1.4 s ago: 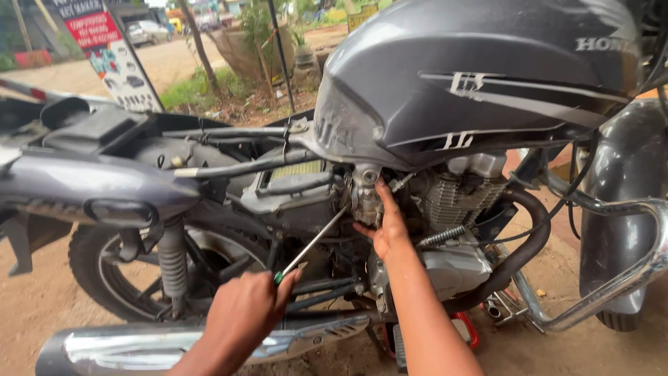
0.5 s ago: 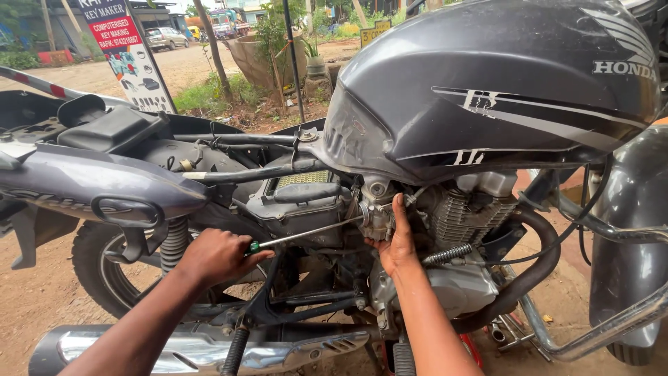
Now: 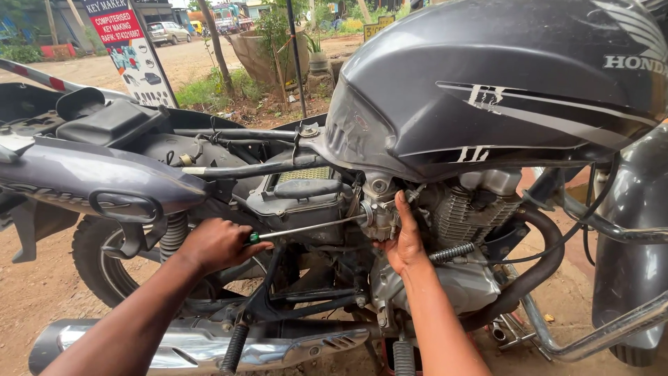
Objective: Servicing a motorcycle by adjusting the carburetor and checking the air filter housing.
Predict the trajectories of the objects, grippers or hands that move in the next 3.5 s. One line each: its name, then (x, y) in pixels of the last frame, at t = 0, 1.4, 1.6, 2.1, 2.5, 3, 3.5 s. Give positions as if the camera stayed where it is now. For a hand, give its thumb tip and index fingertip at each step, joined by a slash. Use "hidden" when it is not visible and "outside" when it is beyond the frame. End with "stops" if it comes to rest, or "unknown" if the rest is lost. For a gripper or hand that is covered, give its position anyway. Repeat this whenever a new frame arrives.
long green-handled screwdriver: (292, 232) (294, 236) (291, 236) (295, 261) (293, 244) (314, 290) (366, 302)
left hand: (268, 247)/(238, 246) (267, 253)/(235, 262) (267, 252)/(237, 262) (284, 272)/(244, 297) (267, 271)/(230, 285) (300, 316)/(272, 344) (372, 331)/(386, 353)

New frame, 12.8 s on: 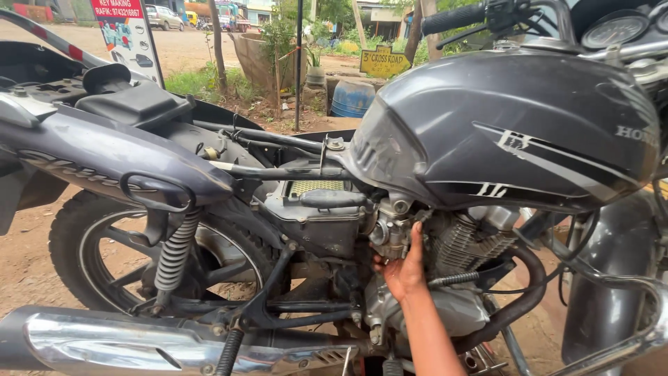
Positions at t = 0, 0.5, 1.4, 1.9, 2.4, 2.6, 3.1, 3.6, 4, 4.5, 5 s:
long green-handled screwdriver: hidden hidden (288, 326) (280, 319) (280, 313) (291, 308) (313, 282) (346, 235) (378, 192) (349, 160) (345, 151)
right hand: (421, 226)/(386, 231) (391, 236)/(383, 236) (384, 234)/(443, 206) (384, 236)/(421, 199) (382, 241)/(413, 209) (380, 235)/(414, 205) (377, 238)/(412, 208) stops

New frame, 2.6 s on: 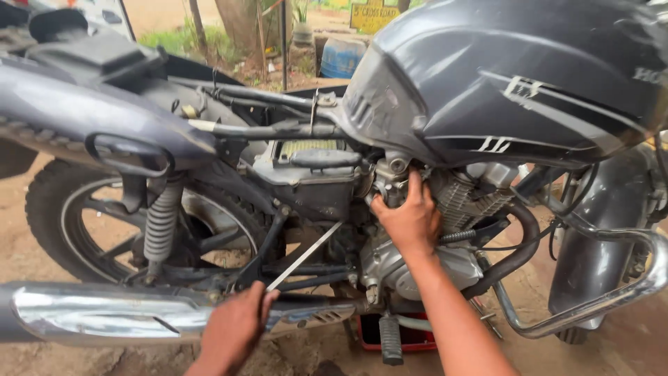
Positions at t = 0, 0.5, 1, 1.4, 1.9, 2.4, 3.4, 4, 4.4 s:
long green-handled screwdriver: (289, 269) (311, 242) (346, 194) (379, 146) (346, 114) (340, 105) (387, 114) (336, 105) (335, 98)
left hand: (270, 296)/(256, 296) (290, 273)/(279, 271) (349, 180)/(337, 179) (351, 120)/(330, 118) (336, 91)/(304, 72) (334, 89)/(313, 69) (380, 84)/(371, 76) (330, 57)/(313, 60) (330, 56)/(306, 58)

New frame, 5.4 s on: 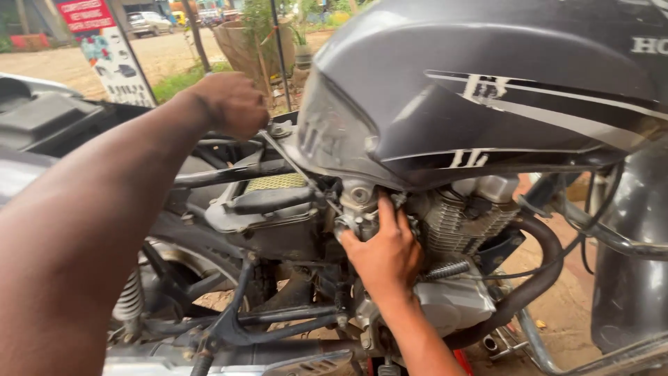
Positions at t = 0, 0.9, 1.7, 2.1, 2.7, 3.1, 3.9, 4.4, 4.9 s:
long green-handled screwdriver: (279, 149) (334, 142) (300, 134) (311, 137) (304, 144) (275, 161) (311, 208) (299, 201) (298, 201)
left hand: (255, 116)/(238, 127) (329, 117)/(306, 110) (304, 104)/(294, 105) (306, 108)/(286, 110) (292, 120)/(273, 111) (243, 136)/(232, 130) (270, 188)/(267, 184) (271, 181)/(263, 193) (269, 180)/(259, 192)
right hand: (346, 234)/(382, 192) (354, 233)/(391, 194) (353, 234)/(388, 192) (355, 232)/(390, 195) (353, 235)/(388, 197) (350, 235)/(384, 197) (349, 236)/(383, 197) (366, 248)/(403, 229) (398, 220)/(369, 212)

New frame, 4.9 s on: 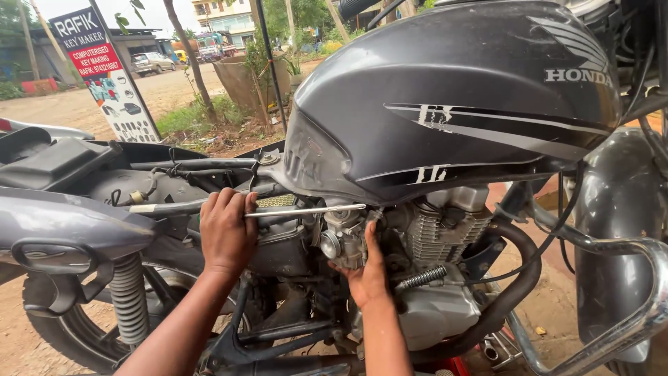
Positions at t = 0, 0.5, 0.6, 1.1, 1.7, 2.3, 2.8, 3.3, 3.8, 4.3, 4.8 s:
right hand: (375, 229)/(351, 223) (369, 223)/(345, 230) (367, 224)/(343, 231) (372, 227)/(350, 228) (370, 229)/(347, 236) (368, 230)/(346, 234) (372, 233)/(352, 238) (371, 246)/(346, 253) (392, 319)/(393, 336) (533, 329)/(548, 339) (561, 307)/(538, 276)

